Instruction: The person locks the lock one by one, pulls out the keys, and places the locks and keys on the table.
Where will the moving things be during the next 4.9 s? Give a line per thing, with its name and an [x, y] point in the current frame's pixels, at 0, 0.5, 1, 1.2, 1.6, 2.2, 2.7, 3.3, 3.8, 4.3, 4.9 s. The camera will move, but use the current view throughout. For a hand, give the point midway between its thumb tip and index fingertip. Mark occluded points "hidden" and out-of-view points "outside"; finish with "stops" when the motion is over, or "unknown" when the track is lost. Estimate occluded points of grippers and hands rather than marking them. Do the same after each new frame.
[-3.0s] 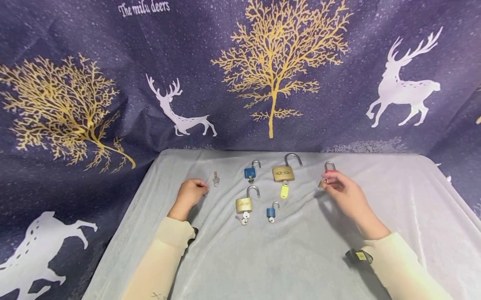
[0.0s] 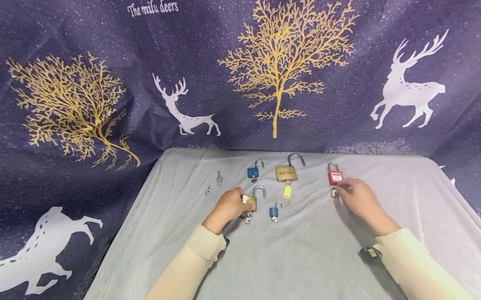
medium brass padlock: [250, 203] [251, 202] [256, 193] [260, 190] [270, 184] [280, 178] [283, 178] [287, 182] [285, 181] stops
bunch of silver keys: [248, 217] [249, 218] [257, 208] [261, 206] [269, 200] [279, 195] [283, 194] [286, 200] [283, 201] stops
left hand: [249, 205] [250, 203] [256, 194] [260, 191] [271, 186] [284, 182] [287, 177] [292, 181] stops
right hand: [337, 188] [328, 183] [304, 186] [295, 183] [286, 169] [283, 158] [287, 154] [294, 159] [292, 162] [292, 163] [286, 163]

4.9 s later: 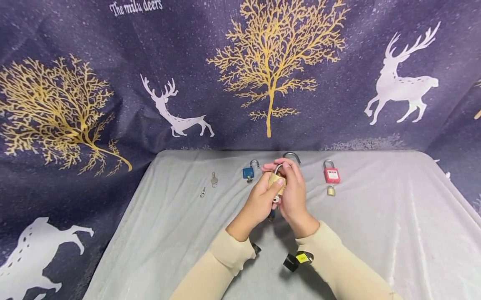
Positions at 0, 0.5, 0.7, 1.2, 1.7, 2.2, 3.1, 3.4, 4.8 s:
medium brass padlock: [277, 182] [283, 177] [284, 176] [273, 165] [277, 164] [278, 163] [279, 162] [279, 162] [289, 155]
bunch of silver keys: [276, 199] [281, 195] [282, 193] [271, 182] [274, 178] [274, 177] [273, 177] [273, 177] [261, 168]
left hand: [283, 182] [285, 184] [285, 183] [272, 173] [270, 174] [273, 175] [273, 175] [274, 175] [261, 168]
right hand: [280, 163] [288, 156] [288, 151] [275, 155] [280, 153] [283, 152] [284, 152] [285, 151] [294, 145]

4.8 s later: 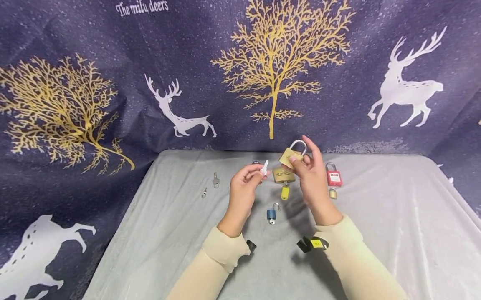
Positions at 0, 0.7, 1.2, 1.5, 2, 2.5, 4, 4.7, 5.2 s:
medium brass padlock: [292, 157] [310, 159] [324, 162] [329, 164] [336, 168] [345, 173] [353, 194] stops
bunch of silver keys: [264, 170] [226, 160] [204, 167] [198, 176] [193, 187] [192, 193] hidden [187, 197] [187, 197]
left hand: [263, 170] [225, 160] [202, 166] [197, 174] [191, 186] [189, 192] [216, 185] [239, 193] [254, 198]
right hand: [297, 147] [315, 148] [329, 151] [334, 153] [342, 158] [351, 163] [353, 189] [356, 190] [358, 190]

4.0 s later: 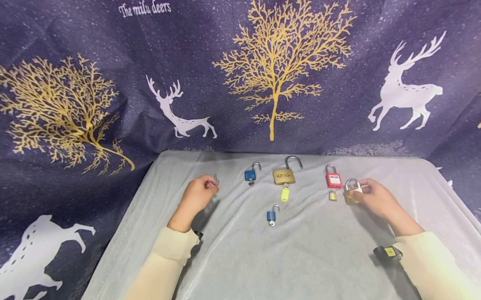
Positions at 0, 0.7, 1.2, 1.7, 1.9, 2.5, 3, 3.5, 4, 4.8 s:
small blue padlock: [271, 216] [271, 216] [271, 216] [271, 216] [272, 216] [273, 215] [273, 215] [272, 213] [271, 202] [268, 190]
small silver key: [272, 223] [272, 223] [272, 223] [272, 223] [272, 223] [272, 224] [272, 225] [271, 224] [273, 213] [271, 200]
left hand: [217, 186] [239, 194] [254, 199] [266, 209] [268, 214] [270, 220] [271, 221] [271, 219] [273, 207] [271, 194]
right hand: [353, 191] [356, 192] [358, 192] [356, 193] [357, 186] [342, 169] [321, 165] [304, 165] [287, 177] [277, 183]

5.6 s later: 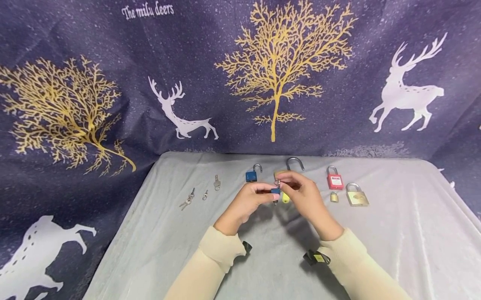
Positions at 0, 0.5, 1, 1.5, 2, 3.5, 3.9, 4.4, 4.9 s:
small blue padlock: [276, 191] [276, 189] [276, 186] [274, 184] [273, 184] [277, 180] [283, 176] stops
small silver key: [275, 203] [273, 199] [274, 197] [272, 197] [272, 196] [274, 192] [276, 189] [275, 188] [273, 186]
left hand: [278, 194] [277, 191] [279, 189] [278, 189] [277, 187] [276, 188] [276, 186] stops
right hand: [277, 180] [279, 177] [277, 176] [276, 177] [275, 178] [280, 173] [286, 169] stops

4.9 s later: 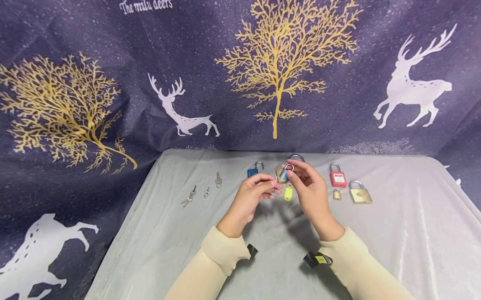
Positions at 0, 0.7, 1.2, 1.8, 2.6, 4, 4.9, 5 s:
small blue padlock: [284, 174] [292, 170] [301, 170] [313, 175] [322, 181] [319, 195] [323, 200] [323, 201]
small silver key: [275, 184] [266, 176] [240, 172] [208, 172] [202, 178] hidden [202, 184] [202, 184]
left hand: [276, 182] [264, 175] [239, 170] [207, 172] [199, 175] [211, 170] [235, 172] [239, 172]
right hand: [288, 167] [295, 164] [303, 164] [316, 169] [324, 174] [323, 186] [319, 191] [318, 190]

